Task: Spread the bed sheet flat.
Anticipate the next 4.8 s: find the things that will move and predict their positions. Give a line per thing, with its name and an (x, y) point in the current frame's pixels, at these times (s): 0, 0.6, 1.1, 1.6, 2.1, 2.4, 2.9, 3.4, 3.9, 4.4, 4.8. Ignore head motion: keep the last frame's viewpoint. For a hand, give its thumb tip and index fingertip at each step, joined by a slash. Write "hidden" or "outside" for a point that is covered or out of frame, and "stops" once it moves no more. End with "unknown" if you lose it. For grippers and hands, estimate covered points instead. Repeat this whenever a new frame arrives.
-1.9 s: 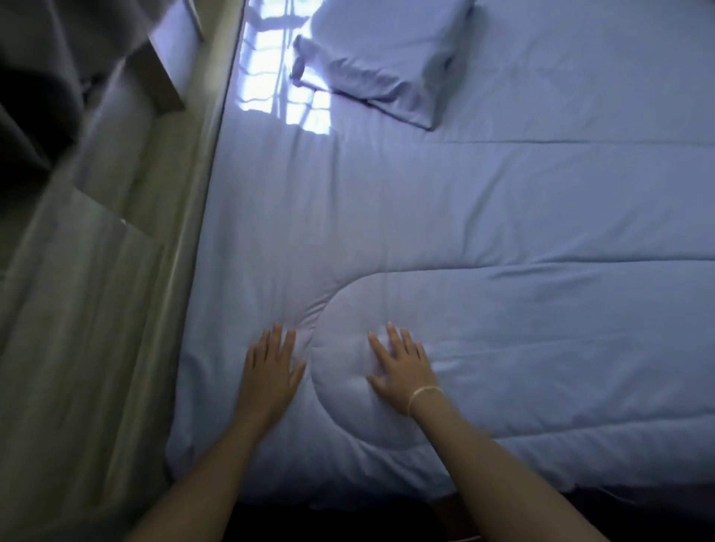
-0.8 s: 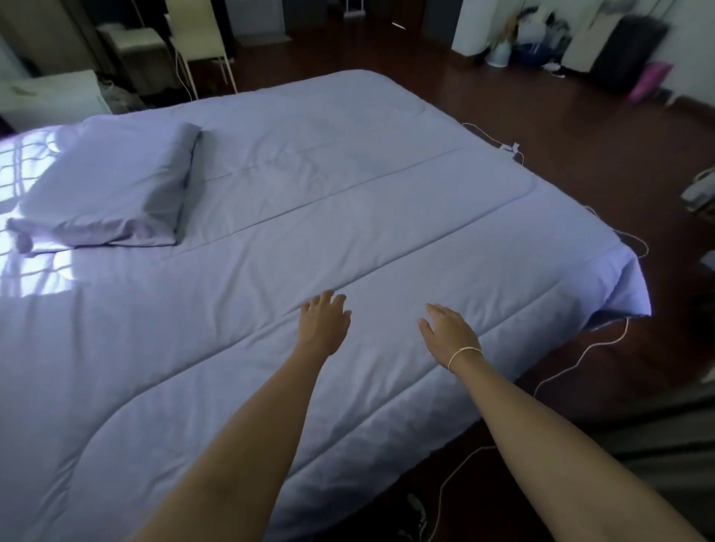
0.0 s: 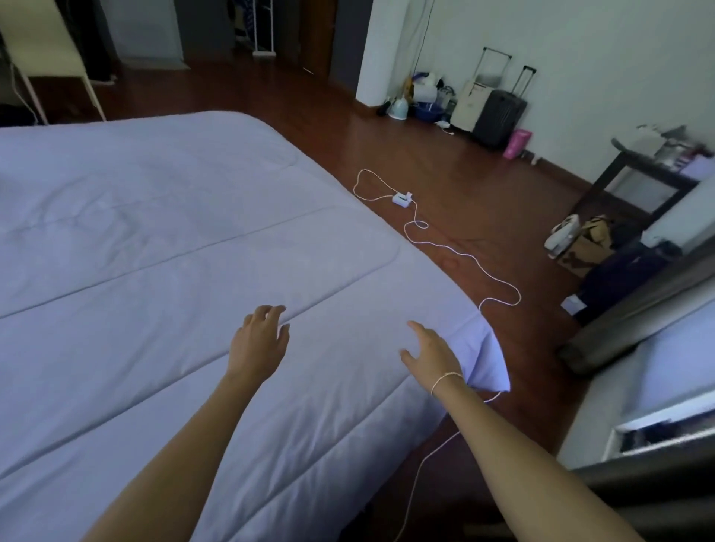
lavender quilted bed sheet: (179, 285) (179, 285) (179, 285) (179, 285) (385, 283) (384, 298) (390, 295) (371, 291) (371, 290) (371, 259) (94, 381)
left hand: (285, 328)/(281, 311) (382, 286)/(372, 279) (424, 299)/(406, 295) (433, 308)/(412, 307) (457, 340)/(452, 357) (439, 354)/(438, 367) (449, 352)/(444, 367) (430, 346)/(419, 362) (413, 306)/(393, 309) (425, 289)/(408, 295) (427, 283)/(412, 287)
right hand: (400, 351)/(410, 323) (459, 298)/(459, 275) (475, 276)/(464, 260) (438, 284)/(427, 268) (464, 301)/(457, 292) (459, 302)/(466, 303) (464, 294)/(459, 291) (441, 286)/(428, 268) (422, 283)/(406, 273) (412, 262)/(399, 252) (423, 234)/(408, 228)

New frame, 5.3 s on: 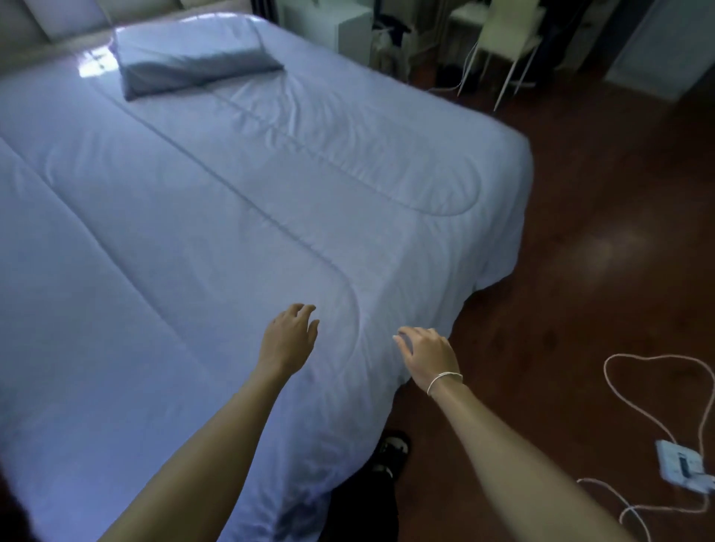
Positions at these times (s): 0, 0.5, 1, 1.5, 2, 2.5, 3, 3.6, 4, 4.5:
lavender quilted bed sheet: (212, 224) (212, 224) (212, 224) (212, 224) (212, 224) (428, 107) (451, 120) (463, 121) (462, 137) (458, 140)
left hand: (315, 320)/(311, 308) (437, 204)/(430, 198) (491, 146)/(480, 143) (484, 122)/(473, 121) (469, 104)/(456, 106) (500, 120)/(479, 139) (496, 130)/(499, 135) (509, 164)/(511, 173) (494, 143)/(483, 145) (496, 142)/(482, 142)
right hand: (398, 336)/(400, 334) (490, 217)/(492, 202) (551, 138)/(549, 124) (537, 96)/(533, 84) (497, 86)/(487, 78) (481, 116)/(471, 112) (477, 118)/(481, 116) (505, 121)/(501, 111) (503, 144)/(505, 144) (495, 146)/(482, 143)

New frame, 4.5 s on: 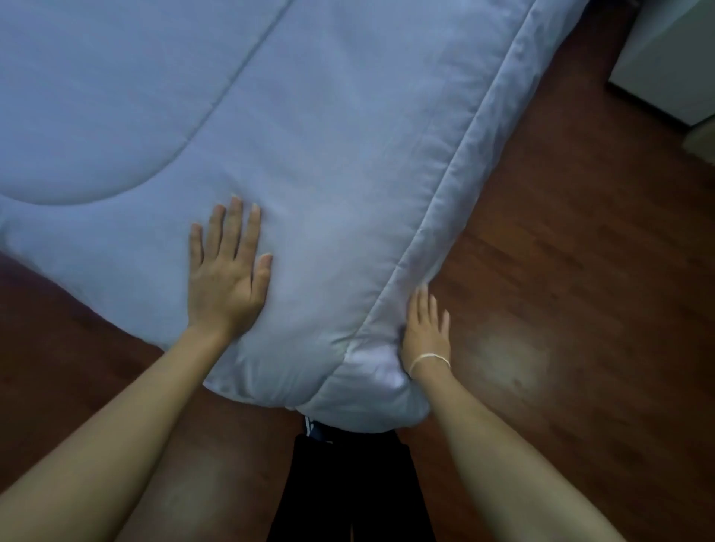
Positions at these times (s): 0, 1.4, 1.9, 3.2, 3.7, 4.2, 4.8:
lavender quilted bed sheet: (279, 156) (223, 62) stops
left hand: (264, 252)/(250, 208) (261, 237)/(232, 202) (364, 175)/(323, 143) outside outside outside outside
right hand: (419, 324)/(423, 289) (388, 191)/(424, 161) (550, 149)/(556, 115) outside outside outside outside

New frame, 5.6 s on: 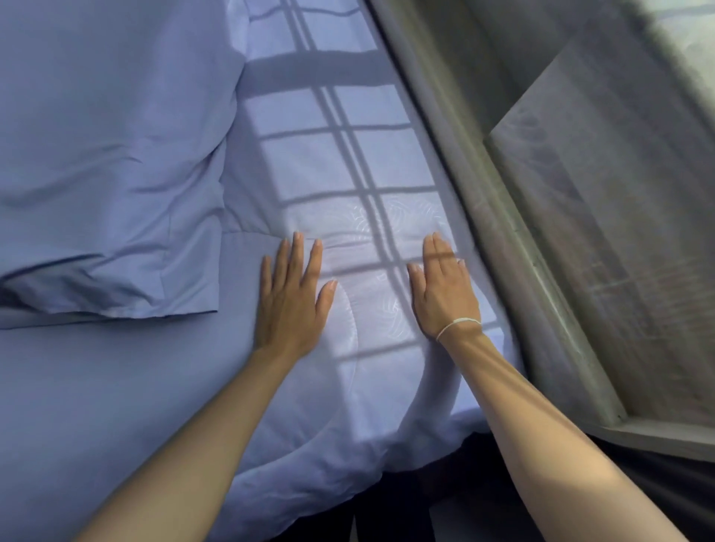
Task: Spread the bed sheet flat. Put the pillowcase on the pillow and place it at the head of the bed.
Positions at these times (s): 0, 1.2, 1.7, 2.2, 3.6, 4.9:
lavender quilted bed sheet: (246, 335) (281, 276) outside stops
pillow in lavender pillowcase: (101, 145) (101, 145) (101, 145) (101, 145) (98, 137) (157, 189)
left hand: (327, 284)/(313, 246) (407, 271)/(398, 228) (414, 278)/(420, 242) (380, 264)/(367, 229) outside outside
right hand: (415, 268)/(429, 241) (502, 395)/(496, 355) (454, 358)/(475, 330) (447, 301)/(467, 287) (44, 256)/(140, 232) (91, 196)/(125, 145)

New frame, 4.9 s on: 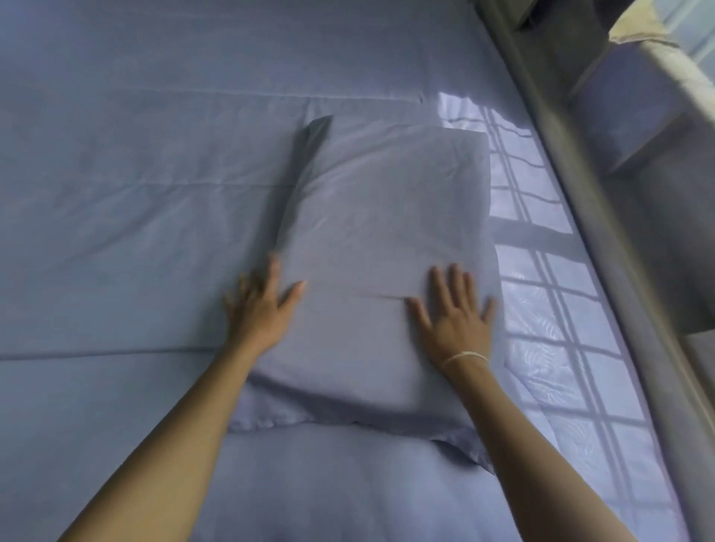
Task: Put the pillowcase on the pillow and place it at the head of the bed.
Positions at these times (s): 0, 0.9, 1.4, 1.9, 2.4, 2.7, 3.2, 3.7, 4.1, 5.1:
pillow in lavender pillowcase: (380, 279) (380, 313) (387, 291) (381, 278) (378, 286) (379, 305) (389, 308) (391, 314) (390, 315) (403, 318)
left hand: (300, 285)/(272, 265) (343, 283)/(333, 264) (361, 225)/(359, 203) (304, 159)/(294, 184) (348, 144)/(337, 123) (315, 166)/(302, 144) (221, 422)/(229, 400) (235, 494)/(212, 499) (299, 402)/(292, 354) (332, 351)/(301, 337)
right hand: (412, 299)/(434, 268) (383, 265)/(389, 238) (415, 200)/(416, 180) (475, 174)/(480, 196) (453, 169)/(477, 146) (473, 191)/(494, 190) (502, 389)/(491, 384) outside (453, 406)/(482, 359) (492, 379)/(485, 365)

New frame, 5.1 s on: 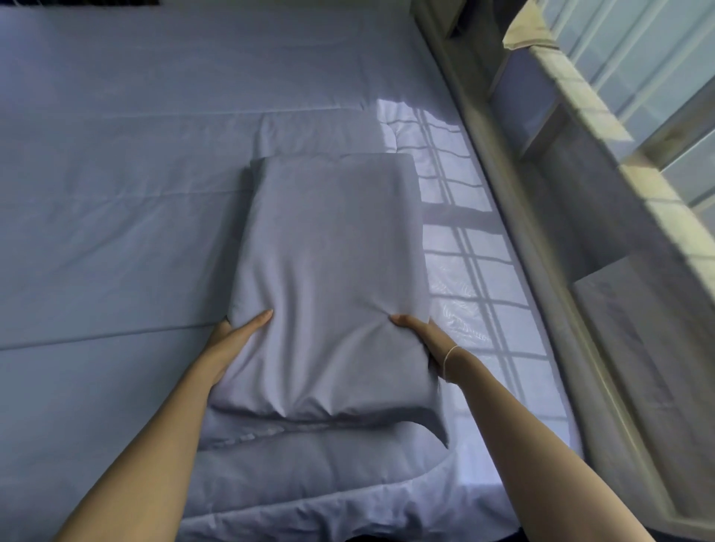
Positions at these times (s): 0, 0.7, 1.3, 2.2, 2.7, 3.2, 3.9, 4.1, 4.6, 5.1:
pillow in lavender pillowcase: (333, 285) (427, 340) (426, 324) (421, 327) (419, 310) (438, 298) (609, 269) (612, 267) (611, 263) (604, 266)
left hand: (272, 310)/(252, 306) (370, 359)/(316, 336) (359, 339)/(338, 306) (422, 256)/(420, 222) (443, 205)/(422, 168) (461, 181)/(436, 163) (557, 112)/(540, 118) (612, 66)/(573, 79) (634, 66)/(619, 61) (626, 110)/(609, 100)
right hand: (388, 318)/(395, 314) (527, 373)/(528, 371) (518, 352)/(527, 342) (499, 355)/(524, 355) (509, 368)/(552, 365) (566, 362)/(565, 362) outside outside outside outside

